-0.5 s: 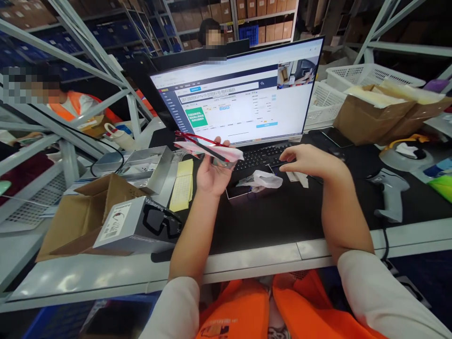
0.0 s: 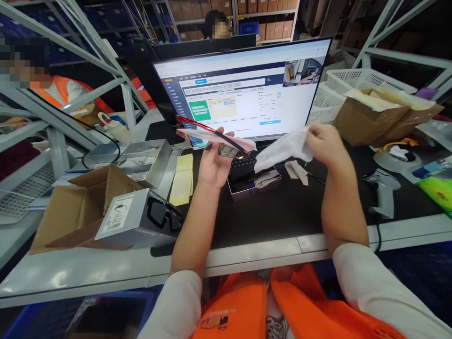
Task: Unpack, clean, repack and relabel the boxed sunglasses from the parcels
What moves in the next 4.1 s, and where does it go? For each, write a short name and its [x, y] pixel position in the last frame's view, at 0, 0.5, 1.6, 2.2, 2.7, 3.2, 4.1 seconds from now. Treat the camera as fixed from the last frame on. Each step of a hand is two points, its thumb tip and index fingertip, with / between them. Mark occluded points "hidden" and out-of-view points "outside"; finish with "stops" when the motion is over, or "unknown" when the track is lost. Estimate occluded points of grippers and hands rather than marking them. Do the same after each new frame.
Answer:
red-framed sunglasses: [215, 140] [219, 134] [249, 149] [256, 160] [273, 168] [267, 159] hidden
white protective bag: [284, 149] [305, 158] [277, 150] [266, 146] [277, 170] [263, 170] [246, 172]
left hand: [217, 138]/[222, 131] [221, 138]/[220, 128] [259, 155]/[245, 145] [261, 164]/[246, 150] [268, 177]/[264, 151] [255, 163]/[248, 159] [227, 146]/[229, 159]
right hand: [297, 130]/[298, 142] [311, 162]/[329, 168] [282, 136]/[285, 156] [286, 145]/[279, 158] [274, 150]/[282, 160] [268, 148]/[275, 158] [262, 188]/[246, 158]

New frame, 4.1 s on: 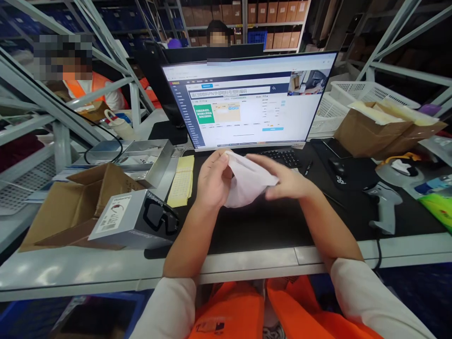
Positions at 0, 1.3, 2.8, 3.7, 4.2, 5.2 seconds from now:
white protective bag: [246, 181] [283, 185] [296, 164] [301, 172] [299, 174] [271, 158]
grey pouch with blue drawstring: hidden [251, 174] [268, 201] [264, 185] [262, 194] [245, 155]
left hand: [229, 152]/[230, 165] [241, 162]/[250, 167] [266, 196]/[272, 167] [262, 192]/[270, 163] [263, 162]/[272, 160] [238, 154]/[238, 152]
right hand: [262, 197]/[247, 164] [268, 173]/[258, 174] [357, 145]/[315, 153] [344, 160]/[311, 166] [367, 162]/[312, 177] [277, 151]/[266, 149]

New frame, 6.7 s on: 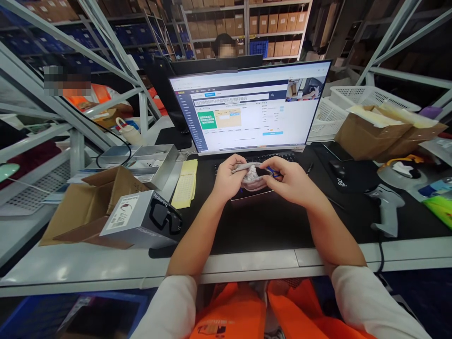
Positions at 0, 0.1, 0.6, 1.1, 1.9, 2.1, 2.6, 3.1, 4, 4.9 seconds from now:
grey pouch with blue drawstring: [253, 180] [255, 183] [251, 179] [246, 170] [280, 192] [267, 178] [277, 194] [282, 175] [236, 212] [314, 141]
black zippered glasses case: [242, 188] [242, 188] [242, 188] [242, 188] [242, 188] [242, 188] [242, 188] [242, 188] [242, 188] [242, 167]
left hand: [247, 171]/[245, 167] [253, 172]/[248, 172] [243, 174]/[242, 166] [184, 158]/[166, 131] [239, 183]/[245, 164] [230, 180]/[232, 161] [225, 181]/[221, 163] [223, 177]/[214, 163] [235, 182]/[236, 166] [232, 183]/[221, 186]
right hand: [265, 177]/[259, 170] [262, 174]/[257, 168] [277, 165]/[275, 158] [292, 145]/[293, 143] [318, 137]/[325, 131] [316, 138]/[325, 131] [323, 137]/[340, 129] [338, 133]/[360, 127] [233, 198]/[238, 197] [339, 126]/[339, 134]

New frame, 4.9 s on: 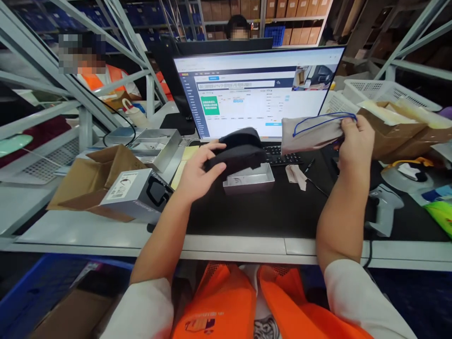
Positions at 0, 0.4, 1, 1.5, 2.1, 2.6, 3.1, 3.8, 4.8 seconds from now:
grey pouch with blue drawstring: [314, 133] [275, 150] [245, 214] [245, 215] [245, 215] [255, 206] [253, 207] [250, 207] hidden
black zippered glasses case: [237, 153] [246, 215] [247, 216] [245, 216] [244, 219] [253, 207] [254, 212] [250, 210] [253, 206]
left hand: [225, 167]/[214, 169] [239, 225]/[238, 227] [237, 226]/[235, 199] [236, 217]/[235, 204] [240, 232]/[241, 223] [252, 215]/[255, 212] [258, 215]/[257, 213] [237, 216]/[235, 219] [245, 225]/[258, 196]
right hand: [341, 118]/[340, 126] [299, 131]/[298, 136] [259, 215]/[258, 211] [261, 216]/[264, 225] [262, 220]/[252, 222] [278, 210]/[267, 203] [277, 213]/[266, 210] [276, 197]/[278, 206] [270, 209]/[254, 202]

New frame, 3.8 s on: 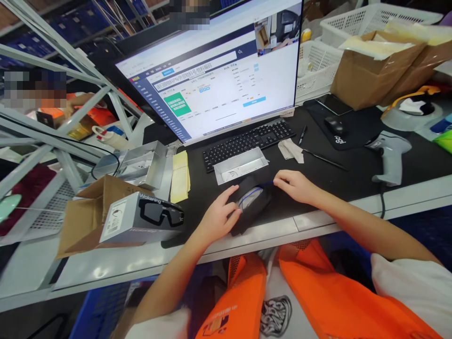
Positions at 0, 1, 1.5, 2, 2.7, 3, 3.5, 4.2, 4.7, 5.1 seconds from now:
black zippered glasses case: [251, 201] [253, 195] [255, 198] [251, 204] [251, 196] [247, 200] [247, 197] [260, 188] [244, 188] [261, 176]
left hand: [239, 211]/[238, 214] [250, 216]/[255, 185] [246, 217]/[252, 188] [251, 215]/[245, 184] [230, 208]/[232, 209] [227, 204]/[220, 211] [256, 199]/[248, 205] [253, 206]/[262, 190] [236, 207]/[241, 195] [249, 210]/[250, 197]
right hand: [273, 181]/[277, 188] [271, 193]/[253, 191] [267, 214]/[257, 175] [255, 216]/[240, 187] [262, 208]/[244, 176] [258, 210]/[241, 186] [248, 201]/[247, 198] [268, 179]/[278, 186] [250, 179]/[258, 185] unknown

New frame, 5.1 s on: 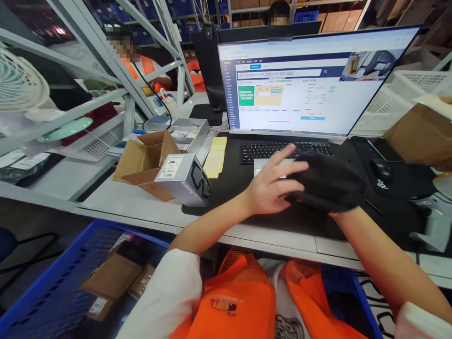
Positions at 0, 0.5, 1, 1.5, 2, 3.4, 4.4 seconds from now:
black zippered glasses case: [325, 182] [284, 159] [279, 168] [274, 176] [285, 175] [301, 178] hidden
silver inner box tray: [265, 168] [265, 168] [265, 168] [273, 179] [274, 178] [290, 164] [289, 176]
silver box sleeve with sunglasses picture: [184, 179] [184, 179] [184, 179] [184, 179] [205, 176] [249, 160] [254, 167]
left hand: [300, 207]/[301, 196] [258, 156]/[260, 150] [260, 166]/[256, 156] [256, 173]/[259, 160] [206, 184]/[182, 176] [228, 153]/[232, 155] [238, 156]/[234, 157]

